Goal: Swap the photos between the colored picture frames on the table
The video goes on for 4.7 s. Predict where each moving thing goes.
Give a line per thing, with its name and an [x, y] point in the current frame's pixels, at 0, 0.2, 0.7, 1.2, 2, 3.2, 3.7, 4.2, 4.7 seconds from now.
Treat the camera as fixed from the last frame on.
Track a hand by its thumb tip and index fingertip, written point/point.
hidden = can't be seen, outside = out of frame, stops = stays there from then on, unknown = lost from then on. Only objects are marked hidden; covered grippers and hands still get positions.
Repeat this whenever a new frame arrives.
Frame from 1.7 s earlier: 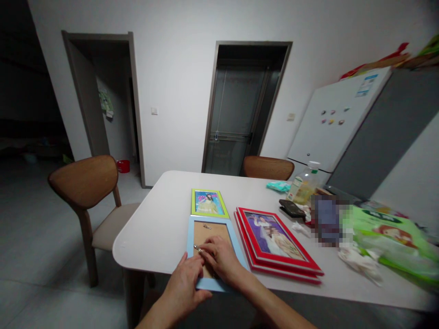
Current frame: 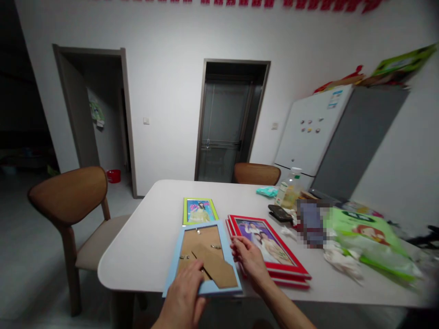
light blue picture frame: [201, 256] [209, 242] [264, 235] [259, 237] stops
lime green picture frame: [200, 211] [200, 211] [200, 211] [202, 212] [197, 238] [194, 255] [193, 253] [194, 258] [196, 256]
photo of a woman in a yellow dress: [200, 211] [200, 211] [200, 211] [202, 211] [195, 236] hidden hidden hidden hidden
left hand: [200, 303]/[209, 283] [212, 259]/[207, 248] [251, 261]/[245, 239] [214, 237]/[210, 223] [197, 271]/[198, 259] [182, 295]/[185, 274] [182, 294]/[185, 267] [183, 296]/[185, 266] [188, 311]/[189, 277]
right hand: [231, 240]/[228, 241] [220, 254]/[213, 249] [286, 236]/[282, 229] [255, 234]/[249, 225] [223, 245]/[220, 230] [195, 277]/[189, 275] [192, 270]/[191, 272] [212, 248]/[208, 252] [187, 252]/[183, 255]

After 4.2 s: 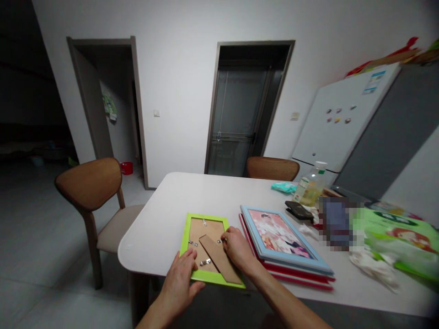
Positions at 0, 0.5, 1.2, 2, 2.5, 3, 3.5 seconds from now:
lime green picture frame: [209, 249] [211, 247] [212, 252] [214, 250] [222, 256] [214, 249] [214, 249]
brown backing board with stand: [209, 247] [207, 246] [208, 248] [213, 247] [203, 244] [164, 242] [158, 243]
left hand: [198, 284]/[200, 256] [203, 298]/[204, 266] [203, 294]/[204, 259] [203, 290]/[206, 262] [185, 239]/[180, 230] [150, 238]/[149, 232] [200, 274]/[205, 255]
right hand: [226, 240]/[222, 244] [201, 243]/[198, 245] [210, 226]/[208, 226] [217, 254]/[213, 243] [211, 242]/[207, 232] [224, 259]/[218, 259] [235, 245]/[233, 228]

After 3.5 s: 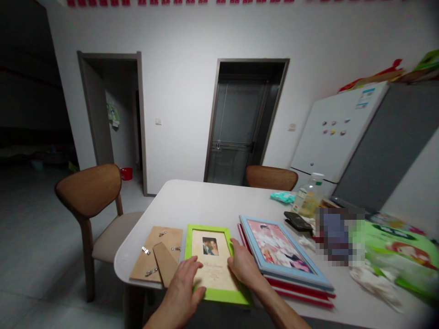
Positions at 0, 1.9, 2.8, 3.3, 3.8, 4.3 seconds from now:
photo of a woman in a yellow dress: [212, 259] [181, 253] [217, 260] [213, 258] stops
left hand: [197, 288]/[203, 267] [186, 288]/[191, 259] [196, 280]/[198, 258] [200, 294]/[208, 284] [169, 293]/[178, 268] [146, 279]/[148, 260]
right hand: [234, 257]/[231, 239] [197, 251]/[197, 233] [229, 247]/[221, 235] [223, 243]/[220, 238] [219, 244]/[220, 237] [162, 279]/[159, 256]

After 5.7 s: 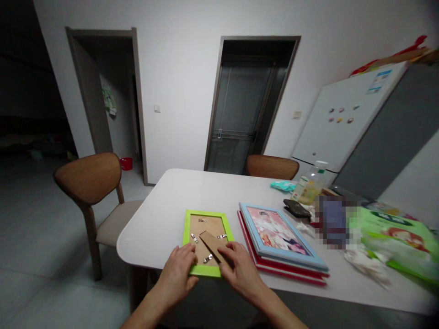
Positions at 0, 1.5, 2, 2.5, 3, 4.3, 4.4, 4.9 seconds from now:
lime green picture frame: [209, 241] [209, 243] [211, 248] [210, 245] [211, 248] [210, 223] [215, 220] [281, 223]
photo of a woman in a yellow dress: hidden hidden hidden hidden hidden [212, 220] [218, 215] [280, 222]
left hand: [193, 279]/[199, 266] [202, 281]/[204, 264] [202, 284]/[204, 264] [202, 285]/[205, 263] [202, 287]/[206, 265] [210, 233]/[207, 228] [221, 226]/[211, 217] [273, 247]/[269, 236]
right hand: [224, 264]/[217, 250] [226, 237]/[223, 243] [229, 244]/[227, 253] [201, 241]/[199, 245] [200, 234]/[197, 233] [222, 229]/[217, 225] [225, 229]/[219, 221] [303, 226]/[295, 216]

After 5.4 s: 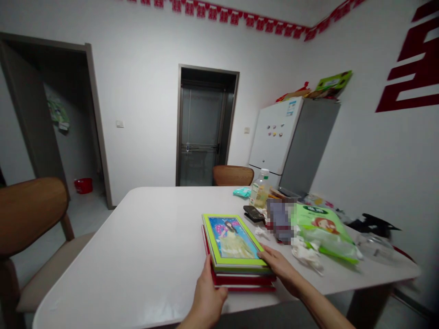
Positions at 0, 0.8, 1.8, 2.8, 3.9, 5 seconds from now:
light blue picture frame: [241, 271] [176, 241] [171, 223] stops
lime green picture frame: [232, 240] [176, 220] [166, 227] [173, 226] [179, 309] [181, 295]
brown backing board with stand: hidden hidden hidden hidden [179, 308] [181, 293]
photo of a woman in a yellow dress: [232, 239] [176, 219] [166, 226] [173, 224] hidden hidden
red picture frame: [241, 280] [177, 247] [159, 255] stops
red picture frame: [244, 289] [177, 253] [154, 264] stops
left hand: [222, 292]/[213, 253] [154, 254]/[151, 231] [148, 195]/[161, 220] [164, 239]/[169, 246] outside [170, 323]/[175, 291]
right hand: [257, 250]/[248, 243] [196, 223]/[197, 218] [182, 197]/[177, 217] [173, 250]/[169, 243] [203, 288]/[198, 269] [203, 275]/[195, 265]

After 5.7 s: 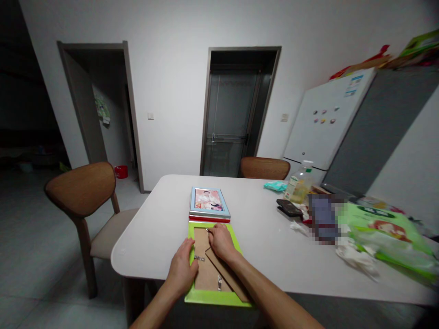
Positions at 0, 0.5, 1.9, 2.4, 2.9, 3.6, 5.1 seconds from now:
lime green picture frame: [213, 261] [213, 261] [213, 261] [214, 262] [220, 262] [220, 258] [224, 264]
brown backing board with stand: [213, 260] [212, 259] [213, 260] [213, 258] [178, 245] [157, 251] [157, 251]
photo of a woman in a yellow dress: hidden hidden hidden hidden [218, 258] [220, 256] [192, 257]
left hand: [192, 262]/[195, 240] [192, 262]/[196, 240] [193, 260]/[194, 240] [198, 252]/[197, 240] [167, 238]/[168, 241] [196, 262]/[191, 239] [178, 280]/[181, 261]
right hand: [210, 232]/[208, 235] [208, 234]/[204, 233] [217, 267]/[211, 252] [219, 259]/[212, 247] [225, 245]/[225, 234] [240, 244]/[240, 228] [242, 248]/[242, 240]

